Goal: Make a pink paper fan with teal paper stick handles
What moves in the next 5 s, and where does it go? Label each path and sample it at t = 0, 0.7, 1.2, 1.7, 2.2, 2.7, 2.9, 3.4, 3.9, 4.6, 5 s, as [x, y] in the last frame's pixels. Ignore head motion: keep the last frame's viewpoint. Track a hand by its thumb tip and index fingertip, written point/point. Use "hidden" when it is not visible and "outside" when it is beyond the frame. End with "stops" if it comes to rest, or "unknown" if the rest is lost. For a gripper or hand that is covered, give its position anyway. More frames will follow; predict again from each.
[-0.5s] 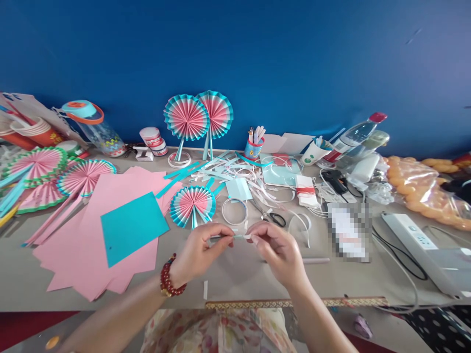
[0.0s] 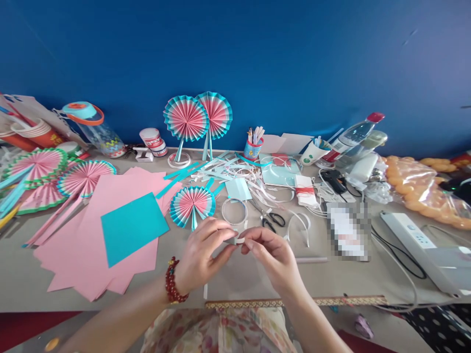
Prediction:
small pale blue adhesive paper strip: [238, 240] [197, 216] [209, 233] [224, 212] [219, 217] [225, 221] [225, 226] [225, 226] [223, 226] [224, 222] [215, 225]
left hand: [232, 245]/[239, 237] [200, 220]/[206, 211] [211, 239]/[222, 230] [200, 217]/[205, 216] [207, 212]/[206, 215] [207, 219]/[210, 225] [209, 221]/[210, 223] [209, 217]/[211, 217] [207, 221]/[206, 224] [201, 229]/[208, 231] [200, 230]/[205, 232]
right hand: [249, 238]/[245, 243] [278, 224]/[267, 214] [213, 240]/[212, 233] [229, 215]/[230, 216] [225, 219]/[225, 222] [233, 223]/[232, 224] [235, 229]/[232, 230] [233, 228]/[230, 230] [232, 229]/[229, 231] [233, 227]/[228, 225] [222, 242]/[213, 227]

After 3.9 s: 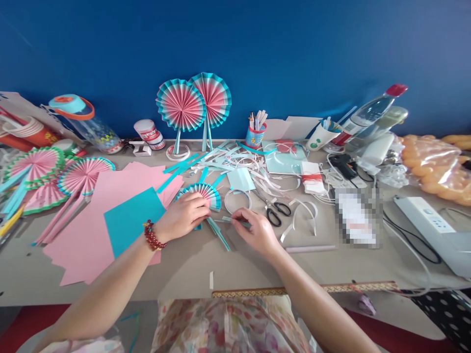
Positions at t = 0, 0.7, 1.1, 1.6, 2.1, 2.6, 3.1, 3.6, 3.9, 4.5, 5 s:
pink pleated paper fan with teal rim and handles: [201, 194] [199, 196] [198, 195] [196, 196] [195, 197] [196, 199] [194, 200] stops
small pale blue adhesive paper strip: [226, 219] [227, 215] [218, 218] [216, 219] [219, 218] [222, 220] [224, 222] [226, 223] [224, 222] stops
left hand: [209, 214]/[209, 217] [204, 222]/[211, 224] [203, 223]/[208, 225] [208, 224]/[208, 224] [214, 223]/[214, 223] [221, 221]/[221, 223] [220, 220]/[220, 222] [220, 217]/[222, 218] stops
right hand: [235, 221]/[233, 223] [237, 219]/[231, 217] [226, 234]/[216, 220] [227, 229]/[215, 215] [228, 228]/[217, 213] [228, 229]/[221, 212] [229, 224]/[223, 210] [233, 226]/[232, 218] [231, 226]/[231, 221] [231, 226]/[229, 218] [231, 223]/[227, 223]

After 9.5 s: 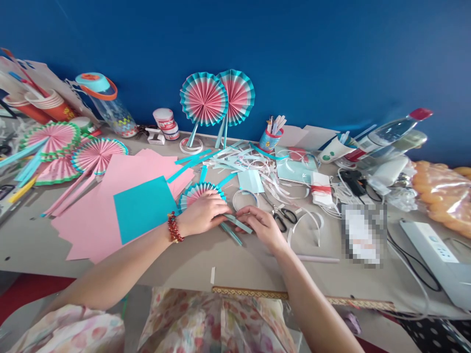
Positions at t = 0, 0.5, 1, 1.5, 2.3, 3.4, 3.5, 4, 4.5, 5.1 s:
pink pleated paper fan with teal rim and handles: [202, 194] [204, 194] [204, 194] [203, 194] [203, 195] [213, 202] [214, 204] [212, 203] [224, 188] [236, 191]
left hand: [230, 218]/[230, 217] [225, 214]/[232, 214] [225, 213]/[231, 216] [229, 215]/[229, 218] [226, 214]/[227, 220] [223, 203]/[235, 199] [219, 197]/[230, 196] [217, 191]/[225, 192] [243, 242]/[246, 220] [253, 231]/[250, 216]
right hand: [244, 217]/[237, 217] [240, 224]/[238, 218] [240, 224]/[236, 219] [238, 223]/[235, 220] [235, 222]/[234, 223] [238, 220]/[235, 223] [235, 221]/[235, 219] [236, 220]/[234, 222] [250, 222]/[250, 232] [253, 244]/[253, 241]

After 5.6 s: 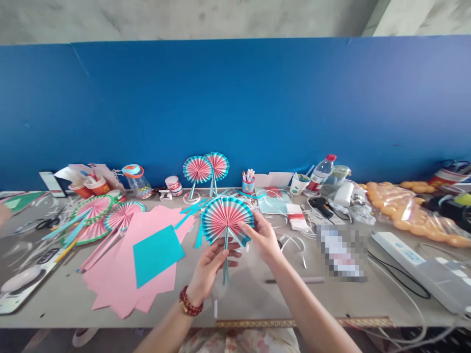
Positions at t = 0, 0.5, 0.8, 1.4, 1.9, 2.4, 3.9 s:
pink pleated paper fan with teal rim and handles: [227, 222] [228, 217] [229, 214] [228, 215] [227, 214] [218, 226] [217, 221]
left hand: [228, 249]/[232, 240] [229, 247]/[227, 243] [226, 241]/[225, 243] [219, 237]/[219, 240] [219, 239]/[218, 240] [211, 235]/[219, 236] [208, 222]/[208, 220]
right hand: [240, 221]/[240, 216] [239, 214]/[238, 210] [239, 210]/[239, 207] [237, 210]/[238, 207] [236, 208]/[237, 205] [228, 222]/[227, 218] [234, 235]/[225, 240]

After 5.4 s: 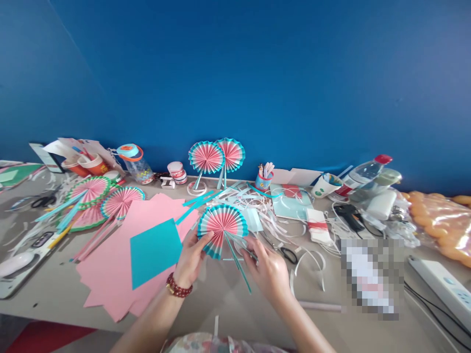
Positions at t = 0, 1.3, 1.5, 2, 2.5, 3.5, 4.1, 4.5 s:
pink pleated paper fan with teal rim and handles: [222, 230] [226, 234] [226, 238] [230, 253] [228, 250] [227, 251] [228, 253] [218, 268]
thin roll of white double-sided tape: [247, 245] [247, 245] [247, 245] [247, 245] [247, 245] [247, 245] [249, 243] [259, 229]
left hand: [214, 232]/[213, 224] [216, 233]/[215, 224] [214, 235]/[213, 226] [229, 259]/[232, 260] [236, 260]/[235, 265] [233, 262]/[232, 268] [232, 259]/[233, 262] [255, 242]/[258, 245]
right hand: [245, 250]/[243, 240] [250, 248]/[248, 249] [249, 250]/[249, 252] [244, 267]/[243, 268] [268, 263]/[268, 256] [280, 267]/[274, 267] [255, 255]/[252, 258] [270, 242]/[263, 240]

